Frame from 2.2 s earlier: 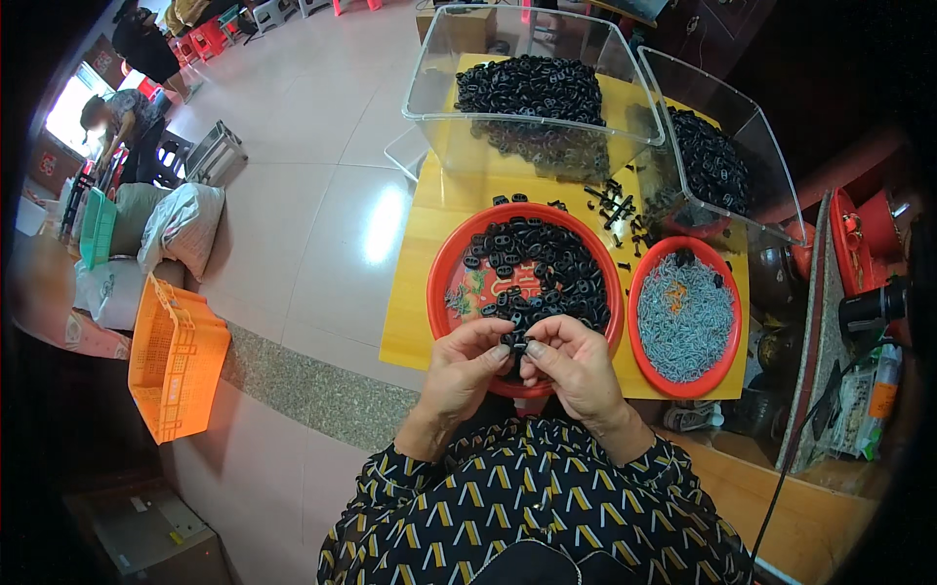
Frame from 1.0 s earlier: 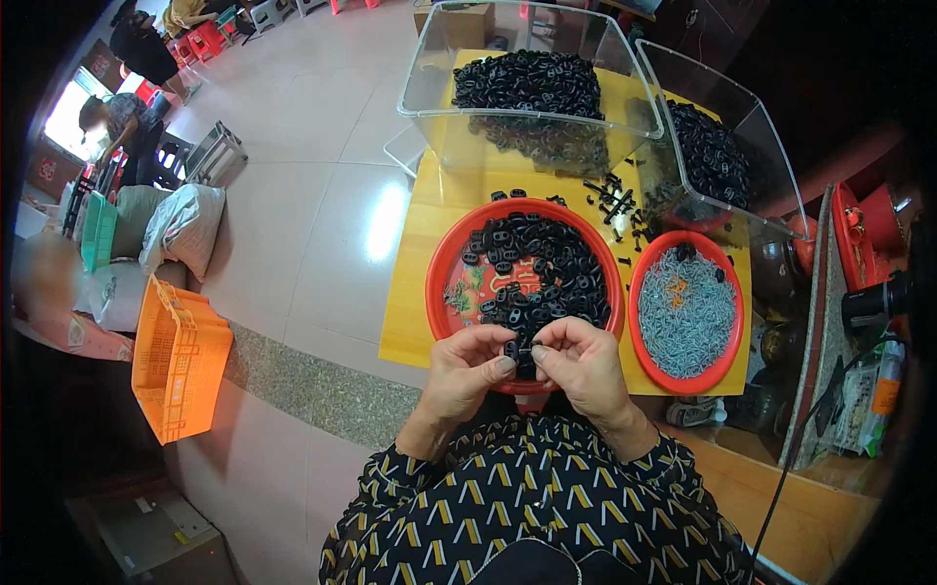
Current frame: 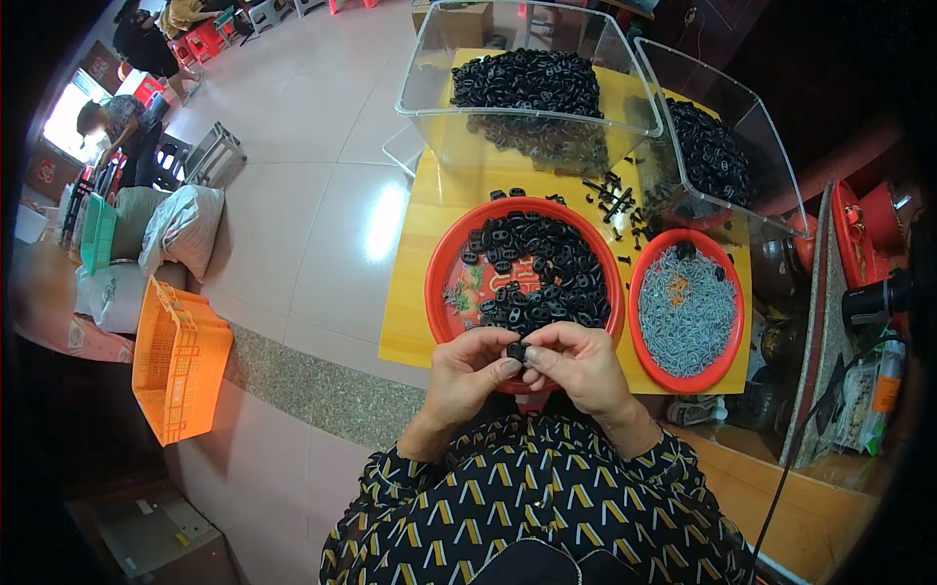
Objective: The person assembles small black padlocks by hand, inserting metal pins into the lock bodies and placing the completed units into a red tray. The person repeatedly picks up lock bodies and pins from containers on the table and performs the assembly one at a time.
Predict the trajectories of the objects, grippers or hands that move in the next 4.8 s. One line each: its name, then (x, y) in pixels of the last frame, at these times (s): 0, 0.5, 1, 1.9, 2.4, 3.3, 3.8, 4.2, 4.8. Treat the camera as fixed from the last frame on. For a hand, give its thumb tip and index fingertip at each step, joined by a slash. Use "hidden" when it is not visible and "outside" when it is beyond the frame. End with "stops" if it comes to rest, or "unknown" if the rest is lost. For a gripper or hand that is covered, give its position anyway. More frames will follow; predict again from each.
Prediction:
left hand: (515, 364)/(517, 337) (519, 368)/(524, 345) (527, 363)/(528, 343) (523, 367)/(524, 340) (521, 364)/(520, 335) (440, 332)/(439, 313) (466, 312)/(463, 310) (466, 308)/(466, 295) (486, 312)/(484, 303)
right hand: (531, 352)/(526, 347) (535, 353)/(531, 349) (532, 352)/(536, 352) (540, 347)/(532, 349) (539, 340)/(532, 343) (520, 285)/(521, 283) (518, 291)/(514, 277) (530, 293)/(531, 277) (542, 319)/(537, 309)

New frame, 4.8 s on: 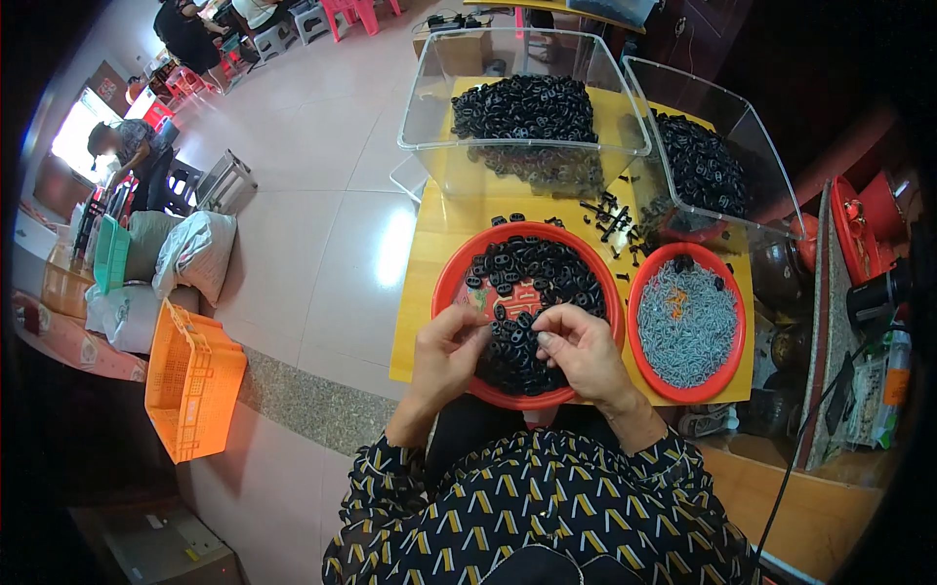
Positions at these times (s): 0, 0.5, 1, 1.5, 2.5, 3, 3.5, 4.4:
small black padlock body: hidden hidden hidden hidden hidden (507, 352) (513, 360) (526, 370)
small silver metal pin: (536, 333) (527, 364) (526, 366) (529, 363) (558, 347) (533, 356) (530, 359) hidden
left hand: (488, 334)/(486, 325) (510, 362)/(511, 356) (512, 366)/(513, 361) (524, 368)/(524, 364) (505, 318)/(504, 309) (500, 359)/(505, 336) (510, 368)/(515, 344) (519, 375)/(526, 355)
right hand: (541, 338)/(536, 329) (530, 365)/(534, 357) (531, 366)/(534, 361) (533, 366)/(536, 363) (563, 352)/(562, 349) (535, 360)/(536, 349) (537, 364)/(537, 352) (539, 369)/(538, 360)

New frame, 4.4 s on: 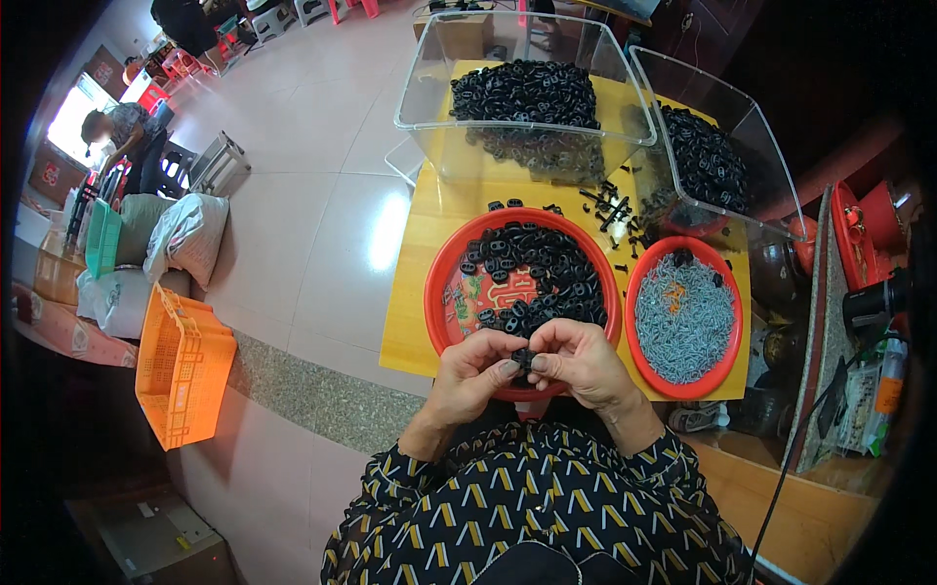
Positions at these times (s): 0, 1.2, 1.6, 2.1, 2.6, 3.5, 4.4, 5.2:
small black padlock body: (521, 360) (542, 356) (541, 354) (538, 358) (528, 348) (532, 354) hidden hidden
left hand: (514, 365)/(522, 344) (536, 363)/(549, 343) (530, 360)/(540, 336) (534, 363)/(547, 342) (520, 359)/(526, 331) (525, 364)/(532, 336) (444, 342)/(441, 324) (502, 328)/(503, 305)
right hand: (535, 359)/(534, 350) (552, 360)/(549, 348) (556, 350)/(552, 346) (549, 353)/(548, 355) (554, 338)/(543, 347) (544, 351)/(540, 352) (532, 319)/(518, 312) (534, 300)/(539, 291)

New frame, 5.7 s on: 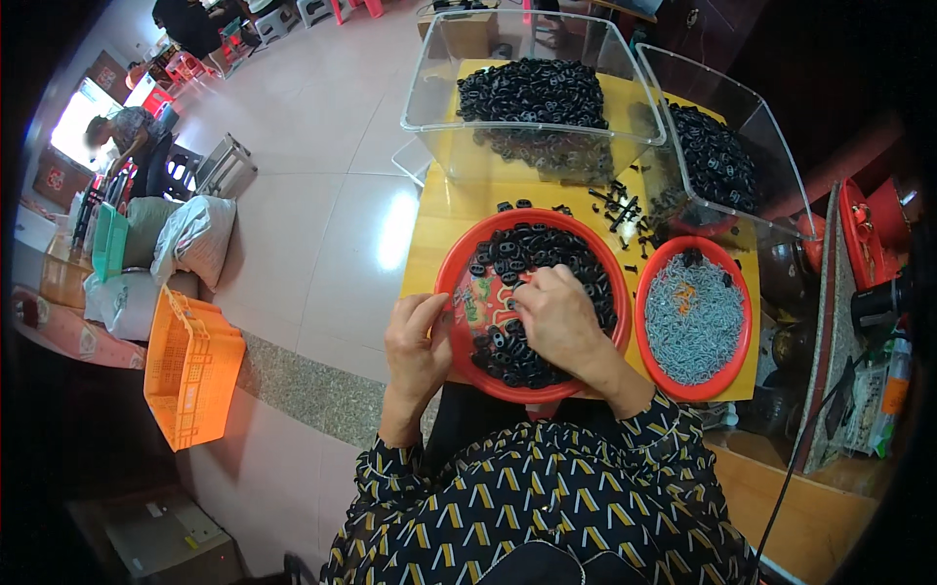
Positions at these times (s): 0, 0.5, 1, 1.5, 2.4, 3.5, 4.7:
small silver metal pin: hidden hidden hidden hidden hidden (531, 347) (551, 334)
left hand: (445, 316)/(446, 301) (465, 322)/(460, 322) (481, 315)/(476, 311) (507, 336)/(508, 330) (525, 339)/(527, 323) (518, 346)/(513, 326) (525, 341)/(527, 317)
right hand: (527, 307)/(525, 301) (520, 309)/(515, 294) (515, 295)/(519, 287) (547, 329)/(540, 326) (557, 340)/(548, 335) (535, 354)/(535, 346) (554, 338)/(549, 333)

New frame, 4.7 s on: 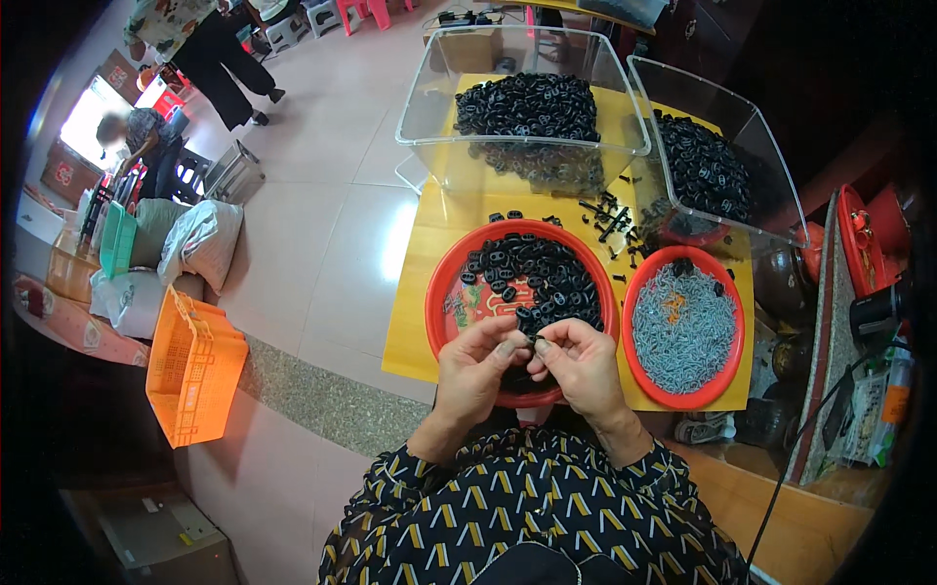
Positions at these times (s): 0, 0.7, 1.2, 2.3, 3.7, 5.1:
small black padlock body: hidden hidden hidden (515, 336) (510, 351) (523, 366)
small silver metal pin: (537, 339) (561, 342) (553, 343) (537, 344) (531, 350) hidden
left hand: (511, 345)/(514, 322) (525, 294)/(517, 287) (512, 307)/(512, 299) (505, 347)/(509, 325) (509, 363)/(513, 333) (519, 373)/(525, 350)
right hand: (539, 343)/(535, 338) (562, 343)/(562, 341) (557, 340)/(557, 340) (540, 344)/(540, 341) (533, 354)/(534, 348) (538, 365)/(536, 358)

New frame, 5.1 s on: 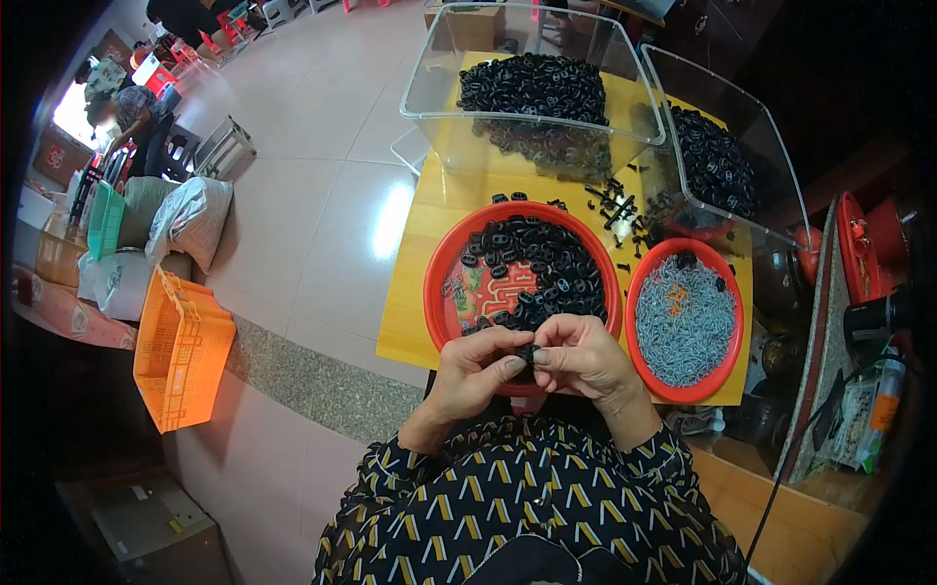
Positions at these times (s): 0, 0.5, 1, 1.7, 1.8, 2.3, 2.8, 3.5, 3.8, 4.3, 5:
left hand: (521, 362)/(528, 338) (521, 360)/(529, 336) (519, 347)/(522, 316) (516, 356)/(521, 328) (517, 358)/(523, 330) (516, 355)/(519, 326) (524, 361)/(529, 329) (489, 358)/(491, 342) (432, 332)/(437, 322) (468, 299)/(464, 296) (471, 298)/(471, 284)
right hand: (542, 355)/(540, 347) (536, 353)/(532, 344) (538, 335)/(531, 332) (534, 337)/(526, 343) (535, 339)/(527, 345) (541, 332)/(531, 340) (538, 344)/(540, 349) (700, 227)/(695, 212) (591, 319)/(591, 311) (578, 331)/(578, 323) (543, 289)/(533, 281)

